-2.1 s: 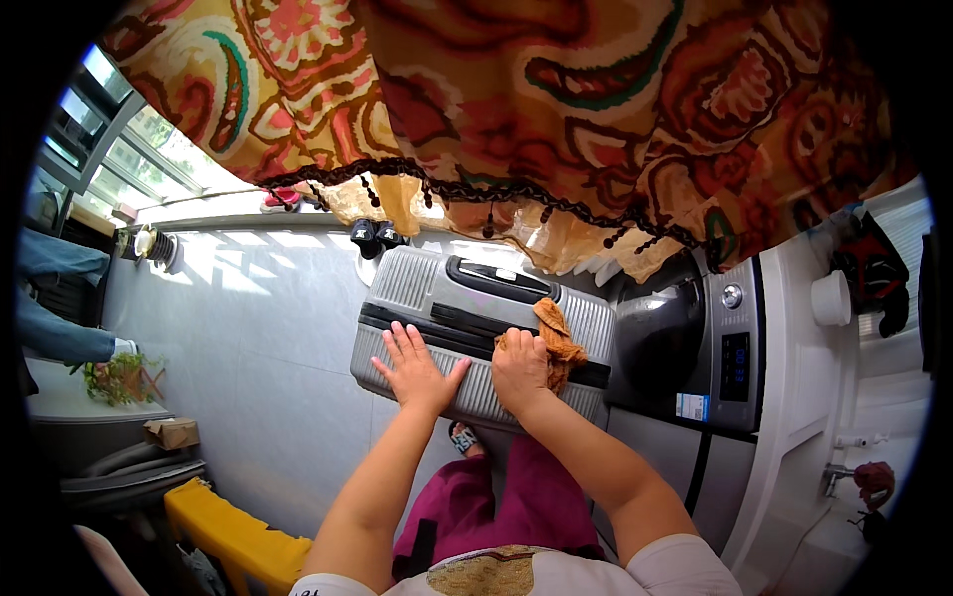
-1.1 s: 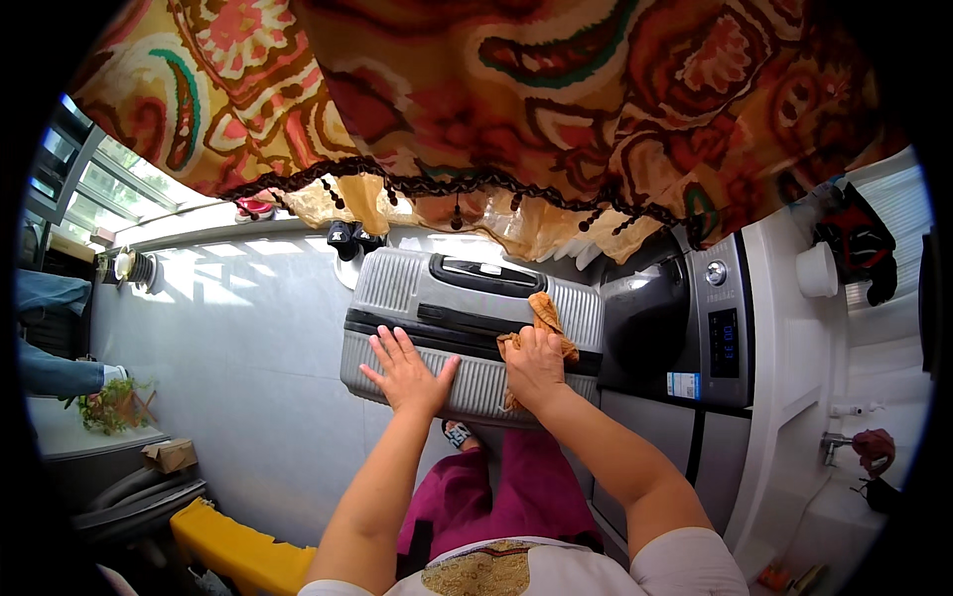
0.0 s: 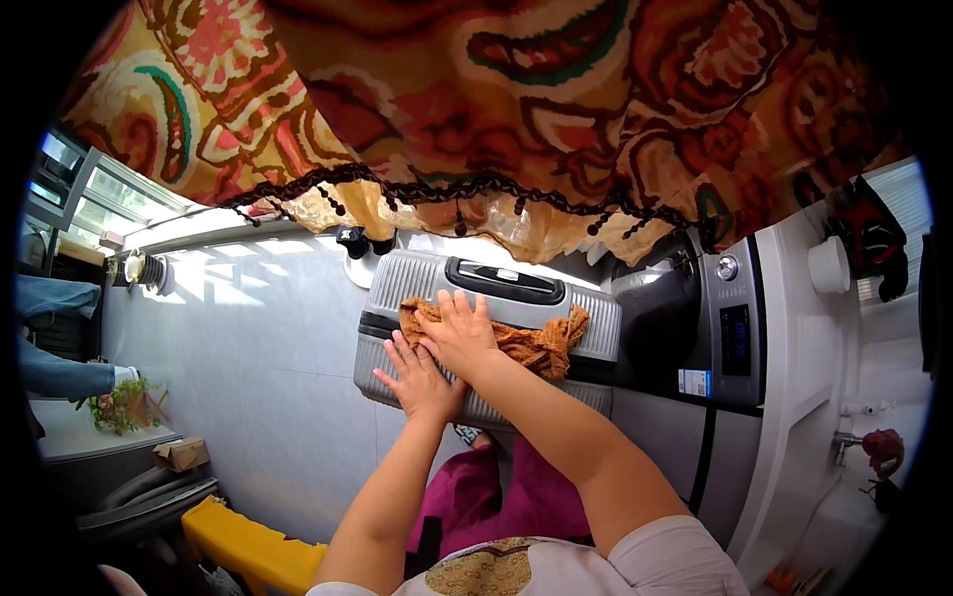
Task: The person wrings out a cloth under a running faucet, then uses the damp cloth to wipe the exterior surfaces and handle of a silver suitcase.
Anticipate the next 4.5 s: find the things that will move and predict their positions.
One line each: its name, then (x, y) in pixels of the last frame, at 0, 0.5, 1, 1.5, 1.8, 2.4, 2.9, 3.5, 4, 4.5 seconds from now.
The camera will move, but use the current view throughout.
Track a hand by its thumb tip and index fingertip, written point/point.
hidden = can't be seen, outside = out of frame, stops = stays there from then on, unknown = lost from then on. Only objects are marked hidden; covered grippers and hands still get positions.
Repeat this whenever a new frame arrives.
silver ribbed suitcase: (488, 340) (484, 340) (477, 346) (474, 359) (480, 352) (469, 338) stops
orange-brown cloth: (521, 341) (545, 325) (556, 351) (482, 305) (496, 309) (531, 297) (582, 293) (561, 321) (562, 306) (562, 289)
left hand: (461, 369)/(411, 336) (476, 359)/(415, 318) (484, 362)/(441, 313) (483, 377)/(442, 324) (486, 369)/(441, 319) (463, 350)/(413, 307) (477, 352)/(442, 302) (527, 359)/(501, 314) stops
right hand: (426, 340)/(421, 311) (519, 265)/(528, 253) (534, 302)/(544, 282) (465, 281)/(472, 264) (505, 331)/(498, 308) (534, 324)/(523, 296) (576, 298)/(589, 263) (562, 340)/(562, 327) (563, 321)/(567, 310) (550, 295)/(571, 280)

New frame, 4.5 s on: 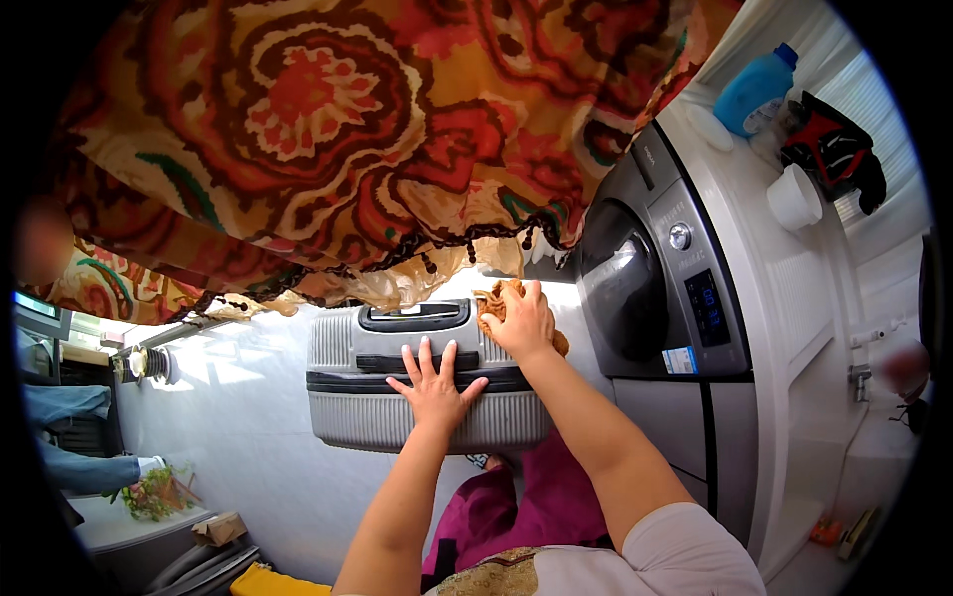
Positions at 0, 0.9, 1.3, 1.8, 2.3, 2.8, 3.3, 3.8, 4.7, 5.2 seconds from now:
silver ribbed suitcase: (427, 377) (425, 370) (425, 372) (424, 374) (424, 376) (429, 379) (423, 368) (414, 367) (407, 370) (407, 371)
orange-brown cloth: (499, 307) (499, 303) (497, 336) (491, 297) (459, 317) (504, 333) (500, 320) (470, 308) (508, 308) (506, 290)
right hand: (489, 316)/(506, 296) (489, 301)/(511, 284) (511, 356)/(494, 347) (497, 306)/(487, 296) (465, 310)/(462, 305) (506, 352)/(499, 340) (499, 332)/(507, 306) (472, 302)/(488, 274) (499, 307)/(518, 266) (496, 299)/(511, 292)

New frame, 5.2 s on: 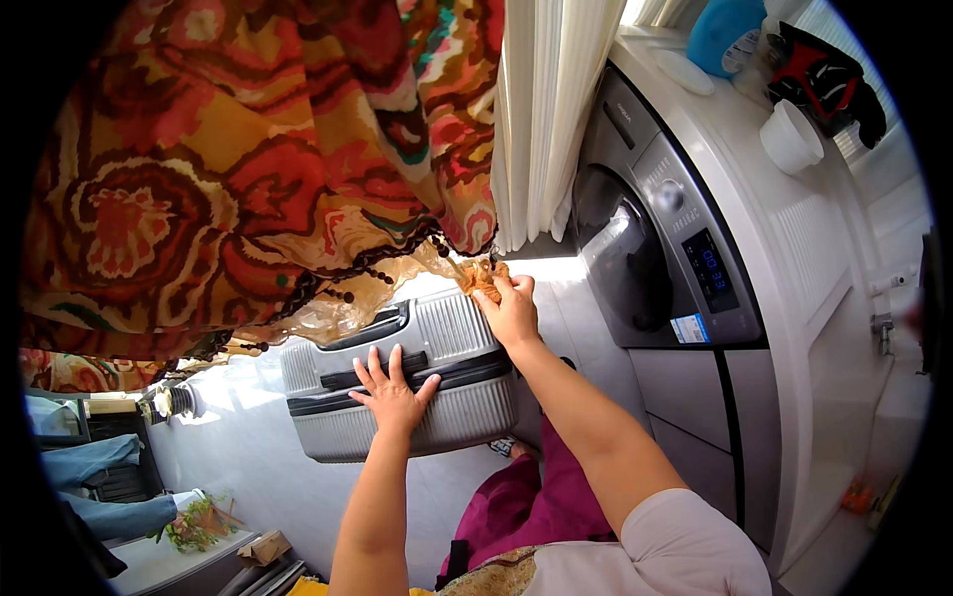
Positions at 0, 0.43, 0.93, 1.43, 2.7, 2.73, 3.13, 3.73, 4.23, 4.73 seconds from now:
orange-brown cloth: (487, 282) (458, 294) (478, 293) (441, 291) (496, 296) (504, 302) (448, 312) (466, 310) (469, 313) (476, 300)
right hand: (477, 294)/(492, 283) (461, 309)/(453, 285) (476, 306)/(478, 281) (455, 299)/(449, 295) (494, 309)/(498, 288) (495, 310)/(499, 287) (435, 339)/(437, 318) (450, 326)/(455, 325) (452, 336)/(458, 329) (448, 312)/(454, 310)

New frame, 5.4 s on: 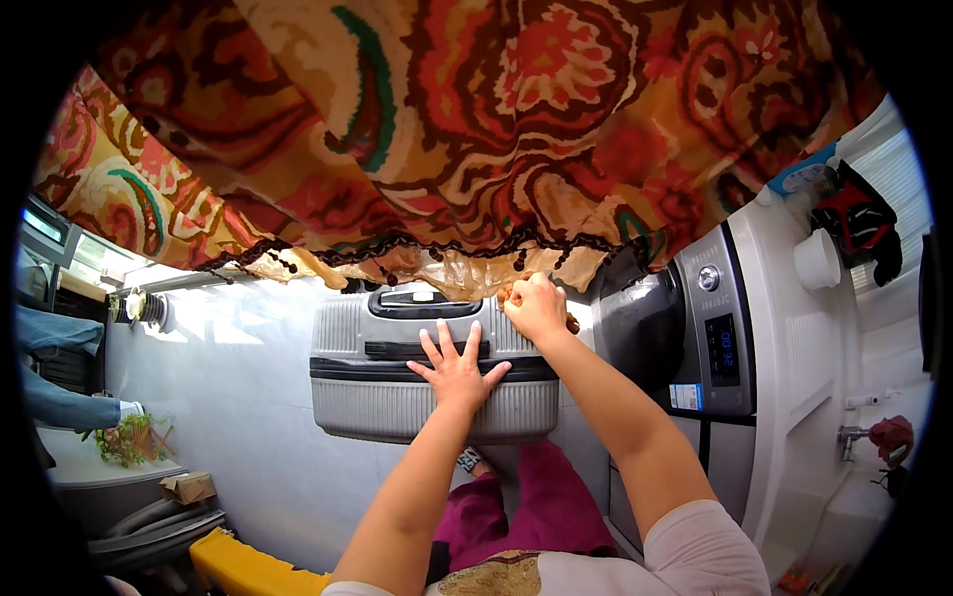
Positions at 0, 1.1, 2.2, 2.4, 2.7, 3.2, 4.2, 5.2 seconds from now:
orange-brown cloth: (517, 298) (504, 304) (510, 308) (517, 293) (517, 307) (525, 293) (515, 310) (517, 334)
right hand: (510, 299)/(514, 301) (500, 317)/(508, 315) (505, 322)/(511, 321) (511, 296)/(515, 294) (511, 321)/(516, 321) (518, 311)/(524, 311) (511, 319)/(519, 317) (506, 352)/(512, 353)

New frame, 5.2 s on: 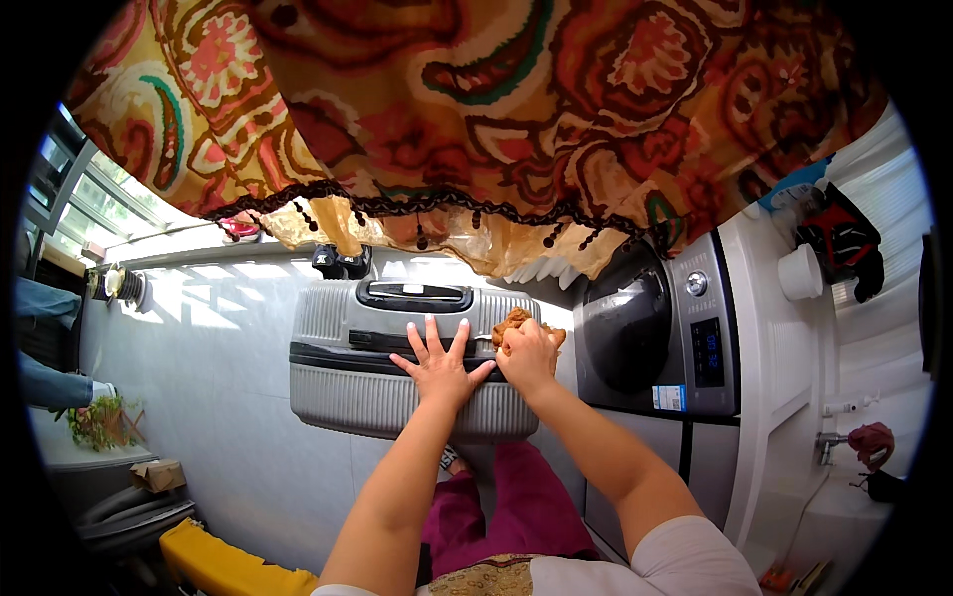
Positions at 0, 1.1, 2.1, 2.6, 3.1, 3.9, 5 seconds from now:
orange-brown cloth: (515, 326) (504, 324) (520, 325) (511, 329) (508, 324) (498, 283) (529, 299)
right hand: (503, 344)/(510, 345) (496, 351)/(495, 347) (503, 357)/(514, 351) (488, 352)/(496, 351) (485, 352)/(495, 348) (472, 309)/(474, 305) (531, 296)/(550, 287)

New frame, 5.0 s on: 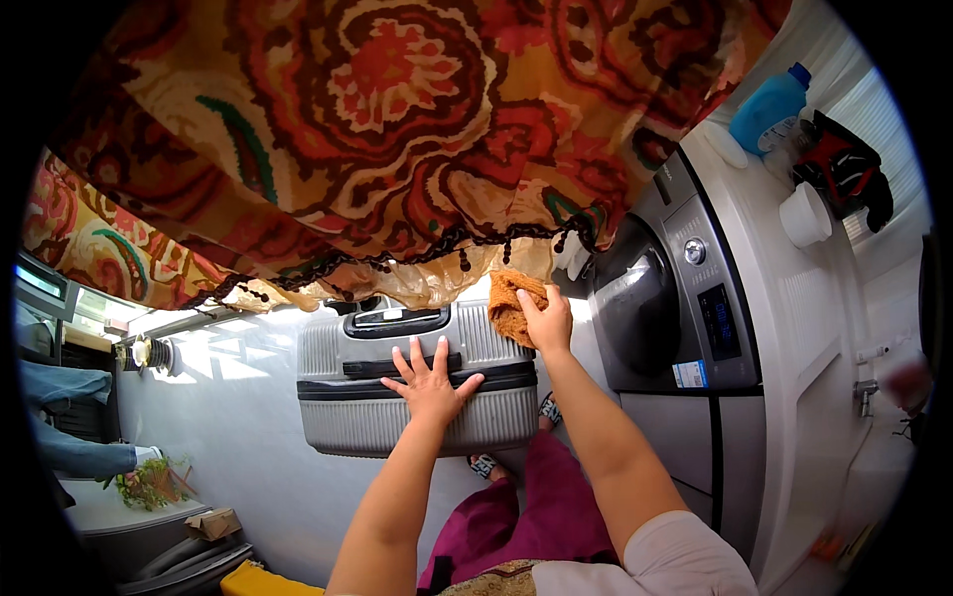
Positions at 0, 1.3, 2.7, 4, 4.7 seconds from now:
silver ribbed suitcase: (417, 380) (405, 416) hidden (394, 397) (421, 356)
orange-brown cloth: (514, 305) (530, 366) (459, 372) (494, 358) (511, 355)
left hand: (480, 381)/(440, 342) (456, 457)/(439, 410) unknown
right hand: (514, 302)/(534, 288) (530, 343)/(537, 333) (449, 355)/(448, 338) (487, 363)/(491, 346) (510, 375)/(501, 358)

